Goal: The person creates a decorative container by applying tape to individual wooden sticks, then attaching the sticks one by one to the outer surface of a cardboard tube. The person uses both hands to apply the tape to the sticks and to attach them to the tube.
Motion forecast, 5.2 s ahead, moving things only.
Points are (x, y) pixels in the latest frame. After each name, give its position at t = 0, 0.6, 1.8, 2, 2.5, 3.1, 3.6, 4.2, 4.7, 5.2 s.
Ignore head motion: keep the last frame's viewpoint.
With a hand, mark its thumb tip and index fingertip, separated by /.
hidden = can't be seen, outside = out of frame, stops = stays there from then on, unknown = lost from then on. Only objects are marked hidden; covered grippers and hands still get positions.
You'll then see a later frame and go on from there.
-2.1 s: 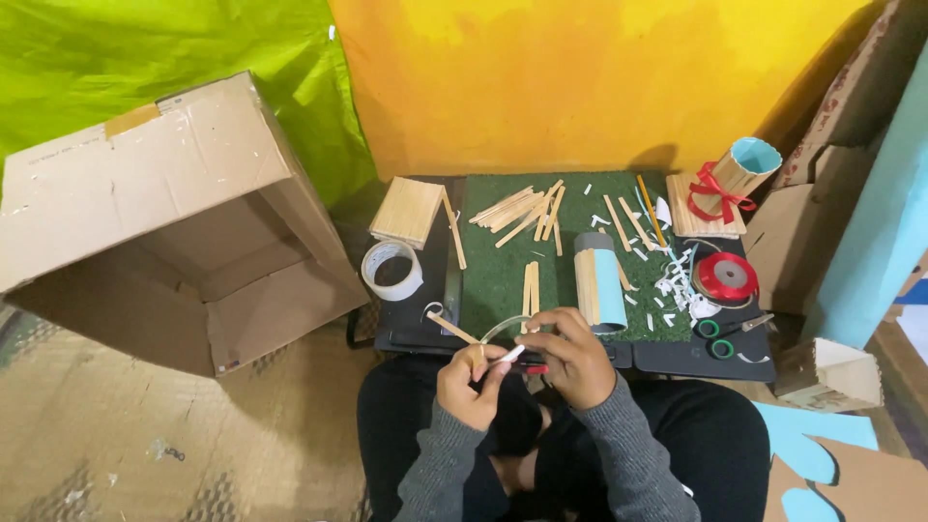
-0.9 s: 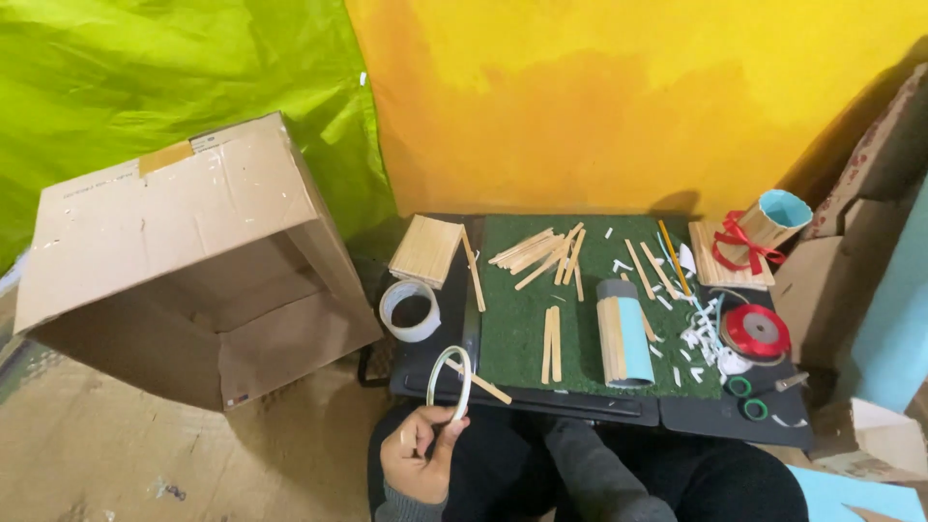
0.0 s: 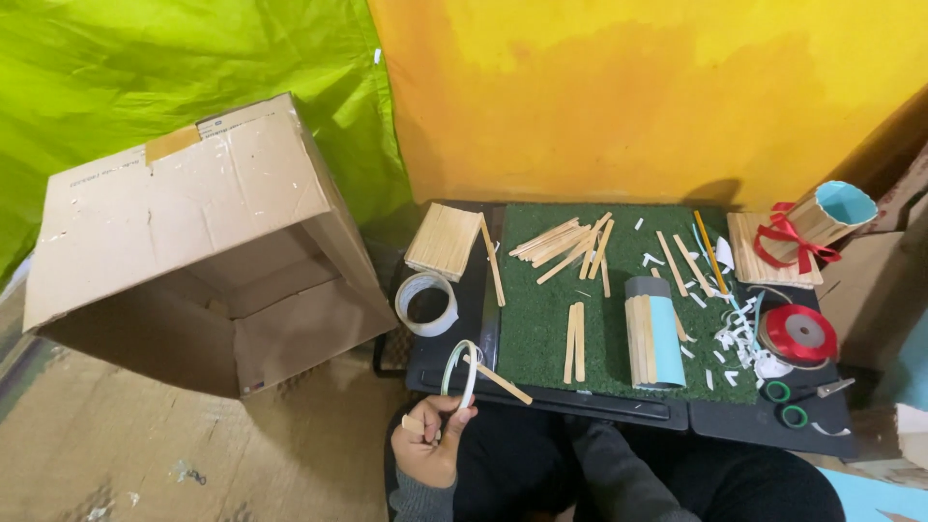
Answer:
thin white tape roll: (460, 380) (470, 425) (567, 441) (569, 445) (568, 449) (579, 469) (494, 359) (515, 375) stops
wooden craft stick: (413, 425) (419, 462) (537, 478) (539, 480) (535, 478) (535, 468) (491, 360) (550, 394) (604, 485) (615, 487)
round red and black printed disc: hidden (533, 462) (548, 364) stops
left hand: (466, 414)/(436, 438) (478, 448)/(441, 482) (565, 472)/(558, 485) (570, 474)/(556, 493) (566, 479)/(571, 468) (573, 484)/(575, 484) (514, 370)/(503, 376) (546, 399)/(550, 405) (604, 493)/(618, 474) (604, 507)/(622, 493)
right hand: (538, 415)/(530, 398) (549, 461)/(527, 435) (586, 459)/(592, 453) (590, 462)/(595, 447) (585, 471)/(596, 471) (589, 475)/(601, 472) (684, 470)/(723, 453) (647, 465)/(671, 441) (641, 481)/(653, 442) (640, 480)/(656, 456)

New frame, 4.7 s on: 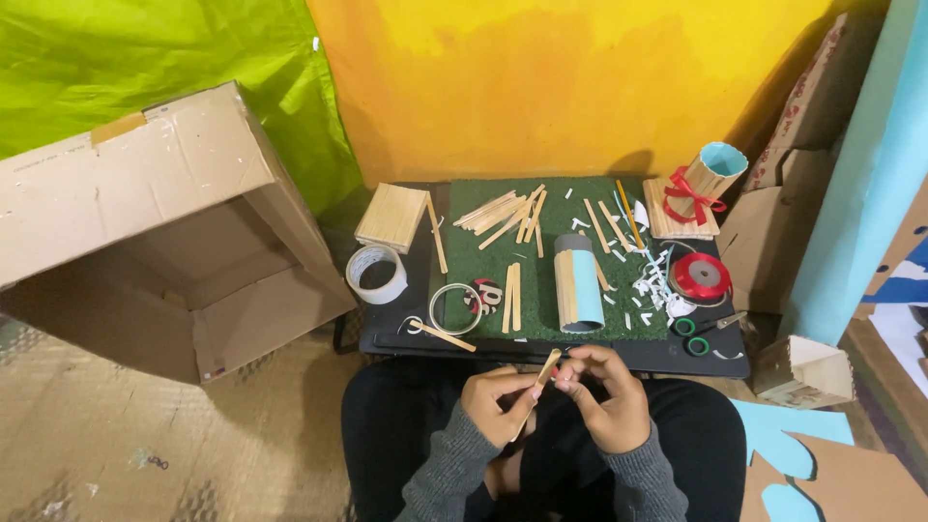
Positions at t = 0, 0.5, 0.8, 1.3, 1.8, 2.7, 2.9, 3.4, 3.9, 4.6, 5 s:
left hand: (534, 396)/(545, 381) (533, 406)/(547, 392) (532, 403)/(539, 399) (535, 406)/(546, 396) (534, 408)/(545, 398) (534, 418)/(546, 408) (534, 412)/(543, 405) stops
right hand: (565, 386)/(573, 352) (564, 385)/(574, 361) (566, 390)/(576, 372) (558, 385)/(568, 376) (560, 392)/(576, 382) (571, 385)/(565, 371) (561, 388)/(562, 363) (554, 388)/(557, 353) (547, 399)/(548, 390) stops

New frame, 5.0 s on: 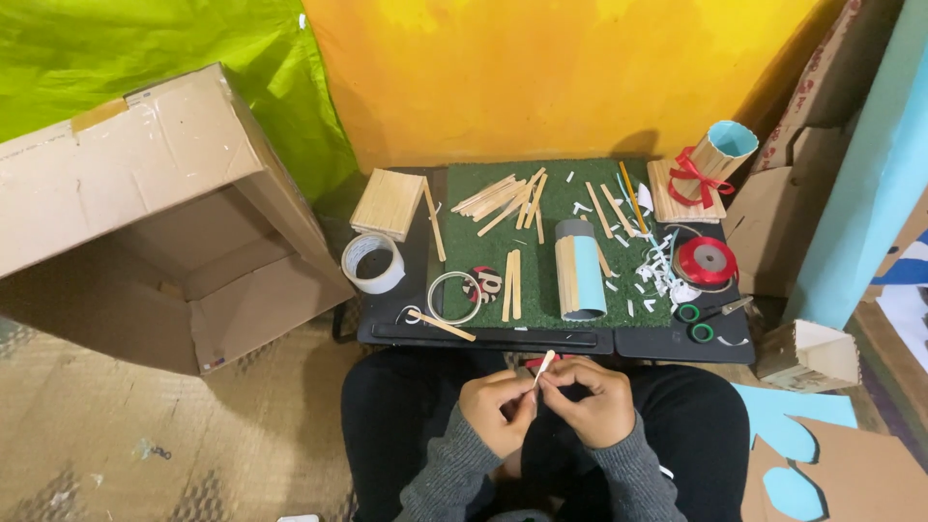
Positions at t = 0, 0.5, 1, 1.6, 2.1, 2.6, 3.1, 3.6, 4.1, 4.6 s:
wooden craft stick: (534, 389) (533, 391) (529, 395) (527, 380) (514, 359) (511, 357) (513, 361) (505, 359) (469, 348) (526, 356)
left hand: (529, 402)/(537, 394) (529, 401)/(540, 391) (528, 396)/(537, 388) (524, 382)/(526, 375) (515, 364)/(513, 355) (517, 364)/(513, 359) (520, 368)/(513, 369) (513, 364)/(508, 365) (472, 353)/(468, 350) (522, 361)/(529, 352)
right hand: (546, 390)/(551, 386) (557, 378)/(555, 370) (559, 373)/(553, 364) (629, 325)/(634, 324) (643, 323)/(644, 302) (542, 383)/(540, 374) (537, 381)/(540, 375) (552, 375)/(542, 364) (622, 321)/(627, 318) (674, 323)/(662, 284)

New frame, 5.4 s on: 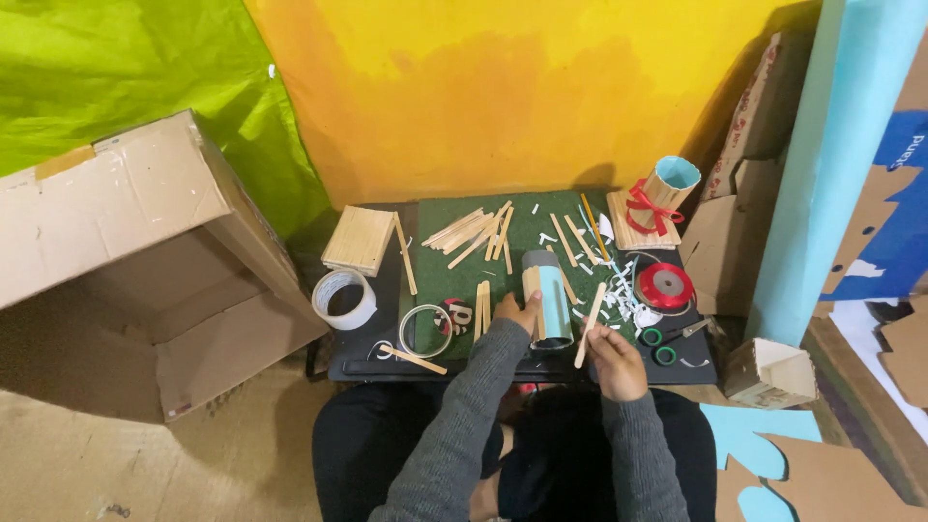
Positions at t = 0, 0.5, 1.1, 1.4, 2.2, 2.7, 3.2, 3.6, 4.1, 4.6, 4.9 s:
wooden craft stick: (590, 325) (566, 359) (541, 381) (543, 384) (540, 383) (538, 388) (570, 425) (562, 423) (541, 379) (539, 300) (537, 302)
blue and grey tube partly covered with sticks: (547, 299) (515, 337) (522, 362) (522, 363) (521, 362) (529, 370) (567, 407) (562, 404) (539, 368) (533, 297) (537, 301)
left hand: (541, 290)/(513, 296) (518, 354)/(501, 326) (528, 379)/(506, 350) (529, 379)/(506, 349) (525, 379)/(504, 348) (526, 382)/(516, 351) (562, 412)/(548, 393) (574, 440)/(560, 389) (567, 389)/(541, 361) (530, 317)/(511, 305) (533, 324)/(516, 303)
right hand: (592, 332)/(587, 330) (573, 377)/(567, 373) (552, 401)/(551, 395) (551, 403)/(549, 396) (546, 401)/(548, 397) (542, 406)/(559, 399) (573, 371)/(579, 333) (558, 386)/(586, 318) (563, 369)/(612, 303) (532, 344)/(558, 307) (533, 345)/(556, 308)

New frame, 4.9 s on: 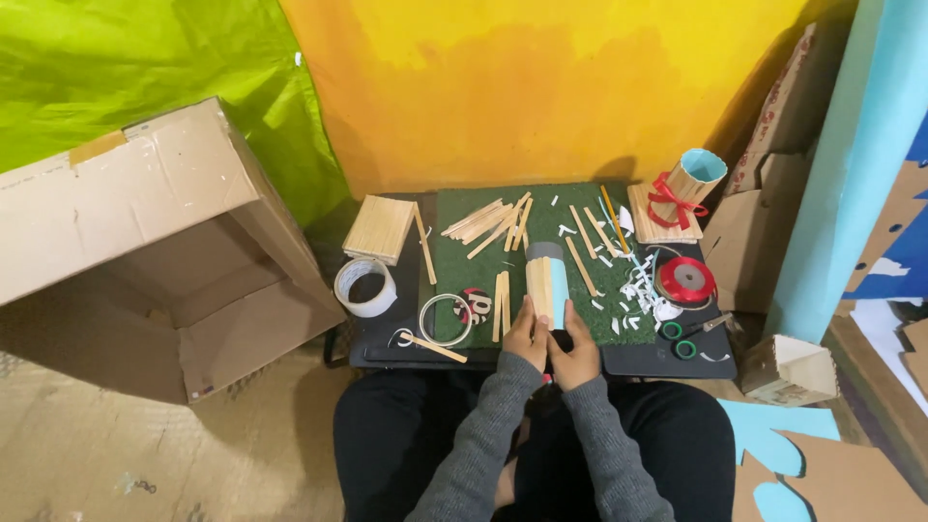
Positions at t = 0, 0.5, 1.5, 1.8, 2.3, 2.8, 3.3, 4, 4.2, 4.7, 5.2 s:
thin white tape roll: (445, 320) (445, 320) (458, 300) (477, 333) (504, 368) (513, 378) (519, 398) (528, 390) (541, 379) (529, 385) (513, 384)
left hand: (544, 315)/(527, 293) (408, 344)/(409, 326) (453, 322)/(452, 316) (474, 355)/(472, 347) (484, 355)/(488, 351) (493, 373)/(491, 339) (505, 377)/(500, 337) (516, 390)/(509, 357) (515, 391)/(529, 385) (528, 426)/(540, 396) (518, 417)/(526, 378)
right hand: (542, 335)/(566, 299) (543, 351)/(585, 310) (563, 362)/(577, 336) (547, 372)/(557, 351) (507, 412)/(511, 392) (519, 424)/(523, 395) (542, 405)/(545, 360) (548, 409)/(559, 350) (580, 382)/(578, 345) (565, 372)/(542, 355) (531, 413)/(528, 395)

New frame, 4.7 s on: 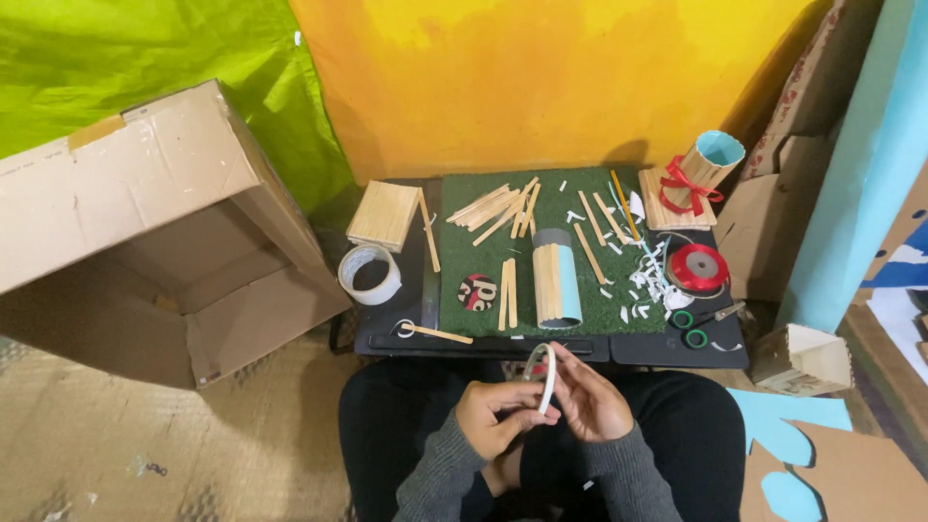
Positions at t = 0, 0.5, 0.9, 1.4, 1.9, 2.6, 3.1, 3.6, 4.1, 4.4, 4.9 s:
thin white tape roll: (539, 380) (523, 379) (508, 378) (513, 377) (526, 382) (531, 372) (452, 303) stops
wooden craft stick: (503, 296) (503, 296) (503, 296) (503, 296) (503, 296) (503, 296) (503, 296) (503, 296) (507, 297) (518, 317) (549, 351)
left hand: (538, 423)/(551, 392) (528, 413)/(536, 372) (516, 417)/(529, 364) (516, 415)/(531, 363) (526, 402)/(530, 392) (526, 386)/(533, 383) (468, 318)/(470, 310) (518, 317)/(506, 316) (501, 320)/(501, 316) (514, 349)/(517, 346) (531, 384)/(537, 378)
right hand: (576, 366)/(553, 347) (541, 410)/(539, 391) (539, 406)/(535, 398) (538, 402)/(540, 392) (548, 391)/(549, 384) (554, 392)/(575, 400) (566, 384)/(593, 351) (568, 384)/(589, 351) (571, 385)/(588, 354) (557, 386)/(564, 356) (544, 397)/(550, 374)

